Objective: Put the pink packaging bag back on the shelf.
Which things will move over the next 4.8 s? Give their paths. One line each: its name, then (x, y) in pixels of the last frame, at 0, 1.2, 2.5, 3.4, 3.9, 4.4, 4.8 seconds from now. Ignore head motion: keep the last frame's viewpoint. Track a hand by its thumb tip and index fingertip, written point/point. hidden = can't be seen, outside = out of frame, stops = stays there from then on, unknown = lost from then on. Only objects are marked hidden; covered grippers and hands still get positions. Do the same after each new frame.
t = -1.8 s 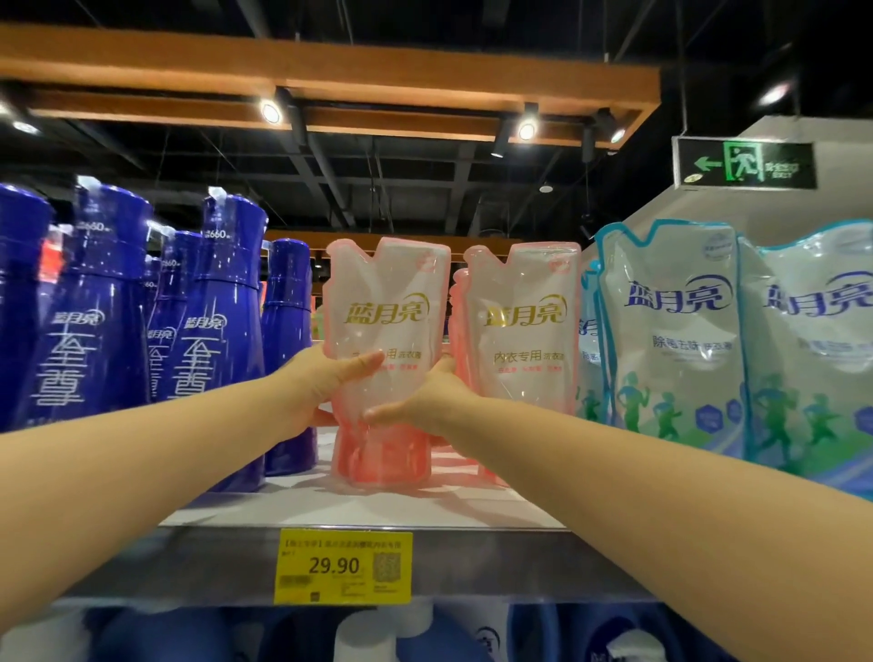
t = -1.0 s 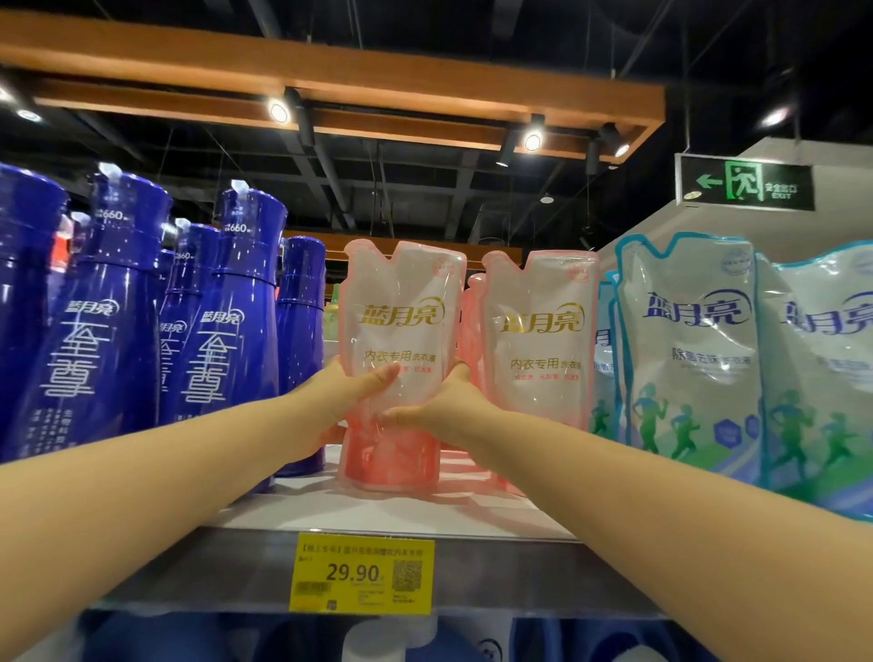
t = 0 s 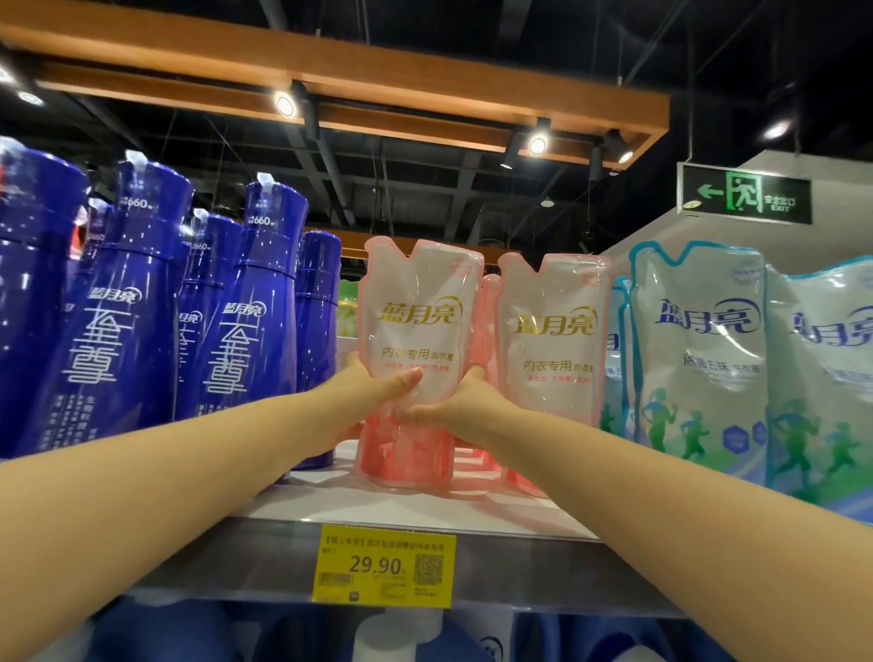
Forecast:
pink detergent refill pouch: (415, 363) (455, 360) hidden hidden hidden hidden hidden
left hand: (444, 370)/(386, 356) (547, 366)/(466, 291) unknown
right hand: (397, 410)/(461, 370) (531, 422)/(555, 421) unknown

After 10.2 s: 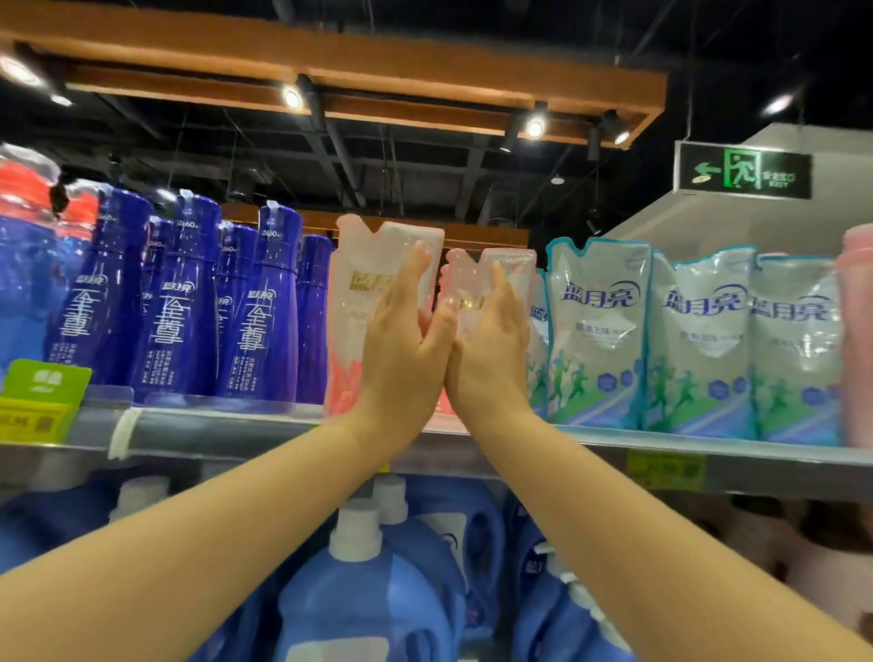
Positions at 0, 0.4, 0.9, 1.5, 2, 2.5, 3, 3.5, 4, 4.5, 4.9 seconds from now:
left hand: (448, 297)/(426, 232) outside unknown
right hand: (427, 300)/(493, 241) outside unknown

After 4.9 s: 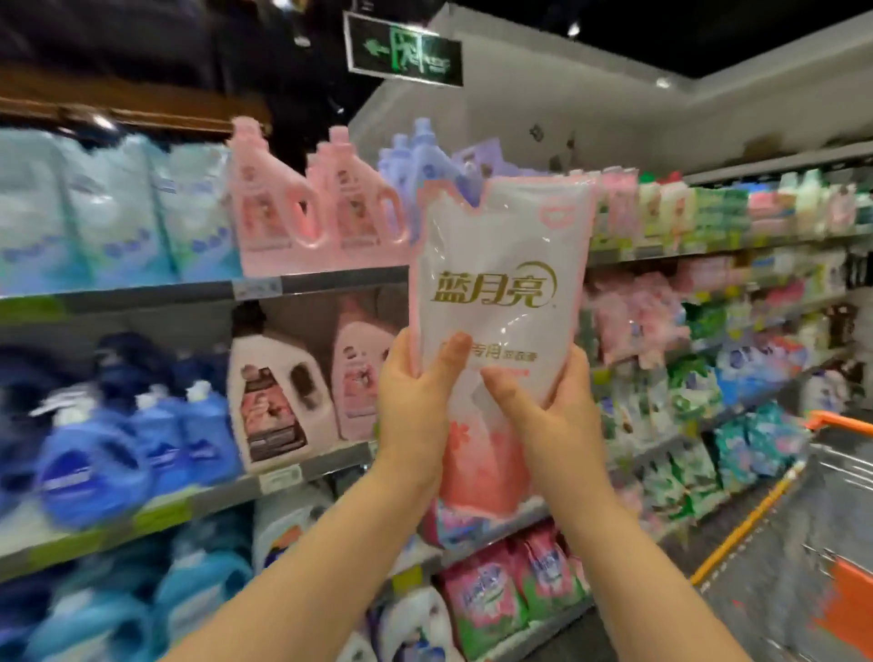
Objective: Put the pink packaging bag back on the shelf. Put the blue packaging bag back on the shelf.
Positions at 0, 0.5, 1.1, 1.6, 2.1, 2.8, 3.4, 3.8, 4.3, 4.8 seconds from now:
pink detergent refill pouch: (496, 344) outside outside outside outside outside outside stops
left hand: (473, 338)/(462, 316) outside outside outside outside outside outside outside (48, 281)/(61, 256) (550, 424)/(552, 438)
right hand: (486, 376)/(526, 341) outside outside outside outside outside outside outside (72, 282)/(75, 264) (583, 449)/(572, 459)

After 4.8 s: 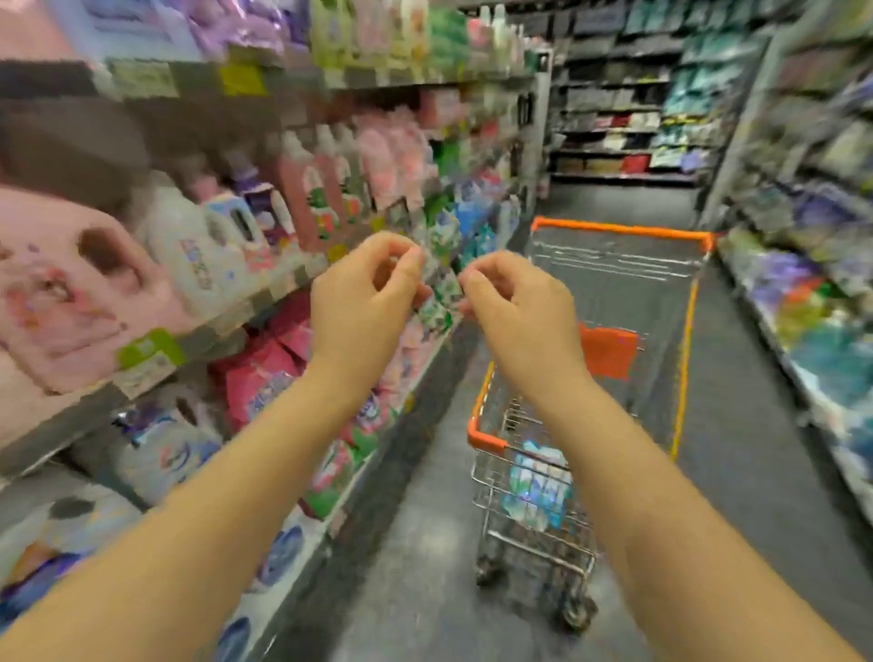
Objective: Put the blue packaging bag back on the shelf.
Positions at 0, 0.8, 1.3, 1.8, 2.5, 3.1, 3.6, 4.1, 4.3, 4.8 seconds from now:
blue detergent refill pouch: (537, 486) (537, 486) (539, 478) (552, 461) (611, 292) (674, 111) outside hidden hidden hidden
left hand: (420, 251)/(430, 267) (546, 401)/(535, 402) (543, 456)/(512, 471) (552, 448)/(544, 458) (606, 281)/(601, 288) (672, 113)/(643, 94) outside unknown
right hand: (460, 270)/(456, 285) (574, 418)/(579, 423) (539, 464)/(552, 490) (543, 437)/(550, 458) (598, 284)/(627, 293) (642, 131)/(669, 100) outside unknown

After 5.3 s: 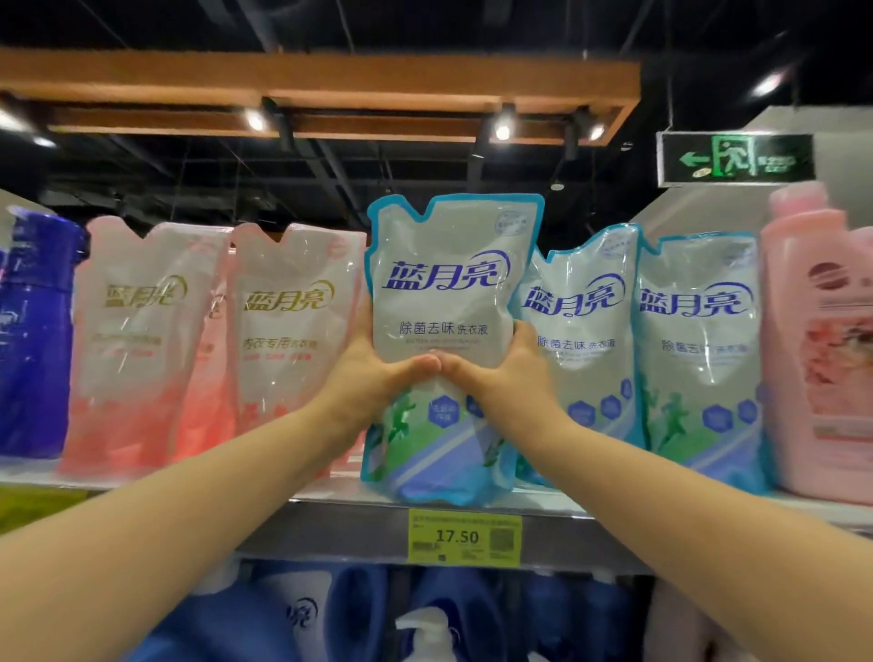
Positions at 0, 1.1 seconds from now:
left hand: (459, 368)/(402, 280) (351, 372)/(355, 379)
right hand: (429, 354)/(482, 327) (500, 379)/(530, 366)

